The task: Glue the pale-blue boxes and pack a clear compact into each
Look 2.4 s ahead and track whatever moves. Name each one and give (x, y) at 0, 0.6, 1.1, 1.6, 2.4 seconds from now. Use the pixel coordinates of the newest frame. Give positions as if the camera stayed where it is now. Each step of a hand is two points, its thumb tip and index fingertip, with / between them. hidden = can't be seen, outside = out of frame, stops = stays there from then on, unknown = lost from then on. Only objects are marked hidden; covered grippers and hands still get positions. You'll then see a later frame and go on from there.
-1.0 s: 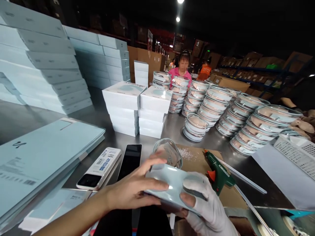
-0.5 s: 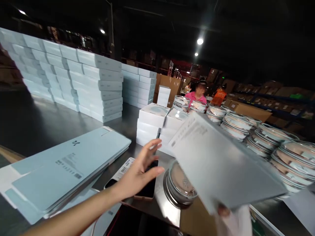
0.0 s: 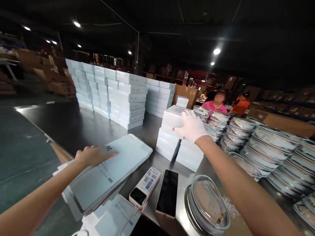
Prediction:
pale-blue box: (108, 167) (167, 205) outside outside outside
left hand: (118, 146)/(108, 149) (160, 200)/(144, 191) outside/(226, 206) (233, 211)/(229, 189) outside
right hand: (174, 129)/(180, 114) (207, 227)/(205, 211) outside/(312, 224) outside/(292, 226) outside

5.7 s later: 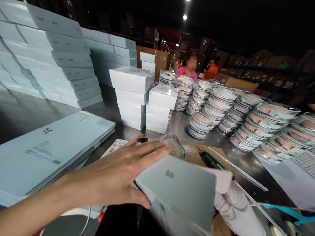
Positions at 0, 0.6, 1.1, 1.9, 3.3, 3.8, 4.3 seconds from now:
pale-blue box: (180, 197) (134, 144) (186, 179) (175, 165) (184, 161) (181, 167) (176, 168)
green hot glue gun: (212, 161) (212, 161) (212, 161) (212, 161) hidden hidden (218, 171)
clear compact: (173, 147) (188, 143) hidden hidden hidden hidden hidden
left hand: (151, 193)/(161, 156) (117, 136)/(128, 139) (166, 186)/(173, 155) (155, 157)/(156, 152) (176, 171)/(181, 153) (169, 168)/(173, 151) (162, 177)/(172, 159)
right hand: (212, 187)/(202, 185) (190, 144)/(189, 143) unknown

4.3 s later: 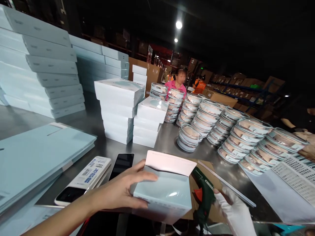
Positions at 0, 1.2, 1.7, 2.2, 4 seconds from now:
pale-blue box: (162, 193) (197, 127) (154, 95) stops
pale-blue box: (34, 161) (34, 161) (54, 183) (79, 210) (172, 176)
left hand: (146, 204)/(158, 180) (117, 163)/(125, 146) unknown
right hand: (207, 194)/(210, 177) (187, 144)/(199, 132) (151, 113)/(155, 97) (150, 191)/(159, 175) (230, 175)/(257, 147)

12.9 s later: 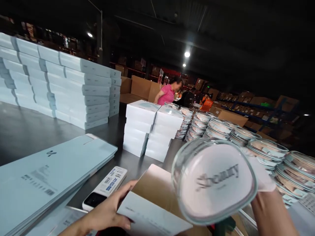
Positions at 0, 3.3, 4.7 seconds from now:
pale-blue box: (155, 206) (157, 201) (162, 98)
green hot glue gun: (224, 227) (205, 208) (215, 218)
left hand: (133, 226)/(145, 185) (139, 212)/(149, 187) (90, 163)/(95, 158)
right hand: (223, 144)/(214, 151) (212, 204)/(214, 224) (162, 123)/(177, 102)

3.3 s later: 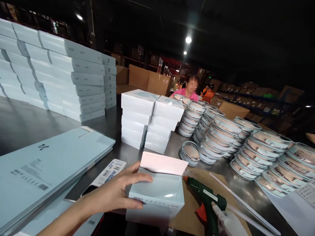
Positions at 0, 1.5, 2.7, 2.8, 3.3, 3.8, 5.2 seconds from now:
pale-blue box: (157, 193) (160, 84) (140, 89) stops
pale-blue box: (44, 167) (44, 167) (116, 199) (118, 199) (152, 197) (168, 182) outside
green hot glue gun: (206, 199) (221, 219) (221, 219) (221, 219) (221, 219) (221, 219) (228, 204)
left hand: (139, 205)/(149, 180) (81, 158)/(86, 152) (87, 210)/(82, 209) (93, 209)/(88, 206) (149, 210)/(159, 185) (135, 192)/(153, 163) outside/(136, 213)
right hand: (213, 195)/(215, 213) (161, 114)/(178, 89) (160, 208)/(167, 191) (160, 213)/(164, 196) (203, 197)/(228, 173) unknown

